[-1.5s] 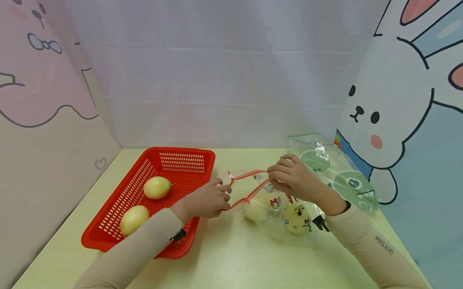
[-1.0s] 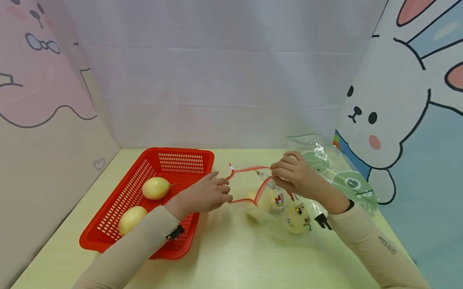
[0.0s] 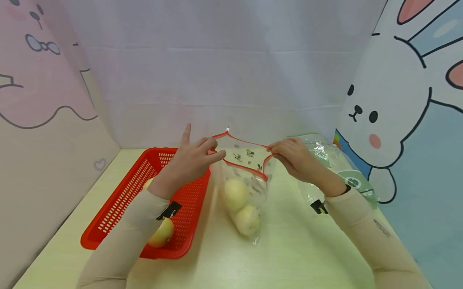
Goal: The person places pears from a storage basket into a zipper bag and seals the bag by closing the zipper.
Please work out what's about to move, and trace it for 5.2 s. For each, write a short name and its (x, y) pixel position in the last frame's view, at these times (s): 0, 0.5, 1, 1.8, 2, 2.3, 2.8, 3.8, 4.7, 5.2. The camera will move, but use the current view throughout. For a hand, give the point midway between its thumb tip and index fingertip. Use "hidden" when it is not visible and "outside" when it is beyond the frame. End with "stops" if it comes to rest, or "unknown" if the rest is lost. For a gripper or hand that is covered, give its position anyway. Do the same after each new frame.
clear bag with red zipper holding three pears: (243, 185) (244, 185) (243, 185) (242, 189) (241, 189) (241, 188) (239, 188) (239, 187) (252, 180) (251, 178)
left hand: (211, 155) (216, 155) (214, 158) (223, 163) (224, 165) (227, 163) (215, 131) (213, 135) (201, 151) (203, 153)
right hand: (271, 158) (270, 157) (272, 154) (259, 173) (260, 172) (260, 173) (258, 177) (262, 180) (292, 149) (292, 146)

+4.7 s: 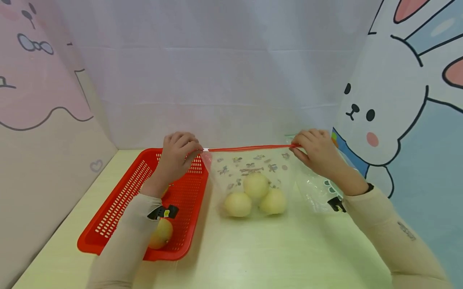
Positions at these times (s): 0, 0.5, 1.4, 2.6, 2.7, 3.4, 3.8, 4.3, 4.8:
right hand: (291, 148) (291, 146) (247, 155) (215, 158) (215, 158) (231, 156) (243, 154) (259, 152) (273, 151)

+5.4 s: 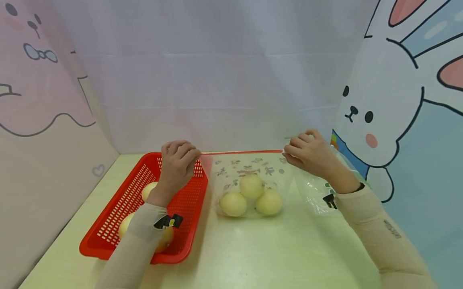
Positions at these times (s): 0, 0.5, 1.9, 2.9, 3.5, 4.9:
clear bag with red zipper holding three pears: (250, 181) (248, 181) (247, 182) (248, 175) (251, 155) (248, 148)
left hand: (199, 154) (196, 153) (210, 160) (215, 151) (219, 133) (215, 125)
right hand: (286, 153) (298, 151) (291, 158) (280, 155) (282, 136) (279, 133)

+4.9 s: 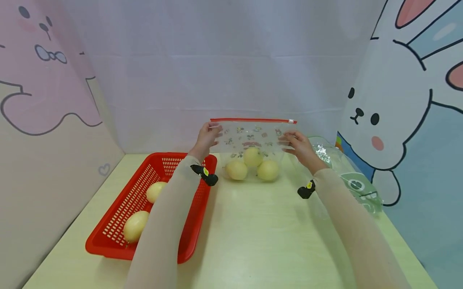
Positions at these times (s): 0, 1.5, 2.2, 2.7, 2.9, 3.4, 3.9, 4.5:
clear zipper bag with green cartoon print: (339, 175) (339, 175) (339, 175) (339, 175) (339, 175) (334, 178) (336, 179) (326, 165)
left hand: (219, 125) (224, 133) (257, 144) (283, 157) (292, 167) (299, 187) (296, 186) (272, 140)
right hand: (283, 134) (293, 135) (304, 146) (320, 160) (321, 166) (322, 181) (323, 180) (315, 162)

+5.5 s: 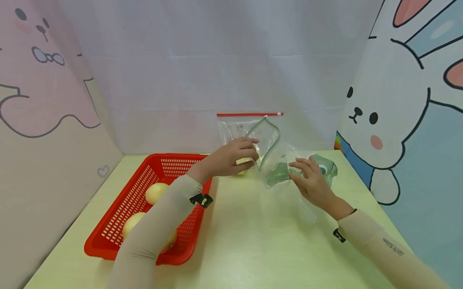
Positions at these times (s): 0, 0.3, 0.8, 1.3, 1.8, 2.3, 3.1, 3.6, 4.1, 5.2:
clear zipper bag with green cartoon print: (294, 166) (287, 170) (279, 183) (278, 191) (277, 191) (277, 185) (286, 192) (286, 195) (287, 197) (290, 197)
left hand: (254, 163) (254, 169) (254, 178) (256, 187) (248, 177) (228, 178) (230, 204) (231, 206) (219, 193) (169, 184)
right hand: (290, 177) (286, 184) (282, 168) (280, 175) (281, 180) (290, 178) (286, 183) (281, 187) stops

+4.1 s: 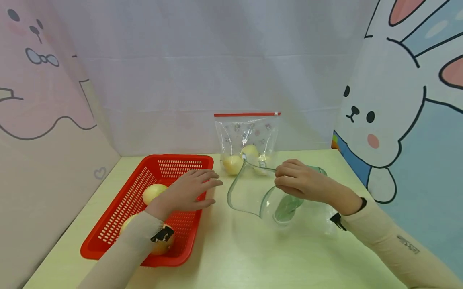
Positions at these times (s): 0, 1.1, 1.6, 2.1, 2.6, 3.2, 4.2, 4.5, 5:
yellow pear: (154, 194) (154, 194) (159, 194) (159, 194) (165, 181) (182, 172) (241, 185) (242, 191) (239, 199)
left hand: (217, 194) (166, 185) (164, 192) (165, 192) (167, 182) (184, 175) (242, 192) (242, 198) (239, 207)
right hand: (276, 188) (277, 186) (276, 188) (275, 188) (275, 188) (275, 188) (267, 191) (265, 193) (265, 196)

